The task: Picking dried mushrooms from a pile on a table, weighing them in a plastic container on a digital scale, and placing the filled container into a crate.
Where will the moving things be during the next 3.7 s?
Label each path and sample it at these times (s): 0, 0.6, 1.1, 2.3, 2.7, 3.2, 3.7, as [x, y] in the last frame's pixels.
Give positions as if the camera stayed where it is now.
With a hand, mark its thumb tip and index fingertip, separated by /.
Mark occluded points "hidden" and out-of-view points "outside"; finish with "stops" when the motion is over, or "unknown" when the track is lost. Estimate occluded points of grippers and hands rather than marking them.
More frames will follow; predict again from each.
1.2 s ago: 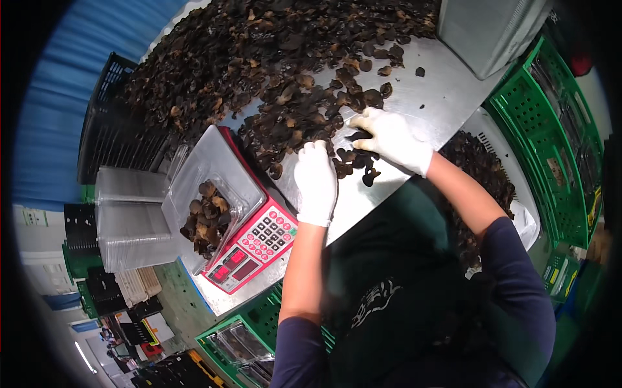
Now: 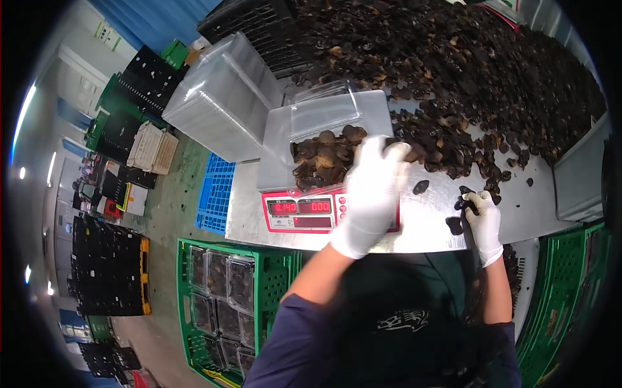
small bunch of dark dried mushrooms: [466, 201] [352, 141] hidden hidden hidden hidden hidden
pair of dark dried mushroom pieces: [421, 186] [421, 186] [421, 186] [428, 187] [404, 144] hidden hidden
left hand: [401, 167]/[400, 151] [319, 158]/[303, 119] [275, 157]/[262, 135] [272, 165]/[260, 144] [270, 167]/[259, 147] [267, 130]/[260, 122] [270, 108]/[281, 103]
right hand: [469, 209]/[467, 197] [366, 153]/[357, 132] [450, 239]/[453, 211] [432, 190]/[433, 172] [403, 154]/[398, 139] [409, 179]/[407, 147] [387, 184]/[387, 161]

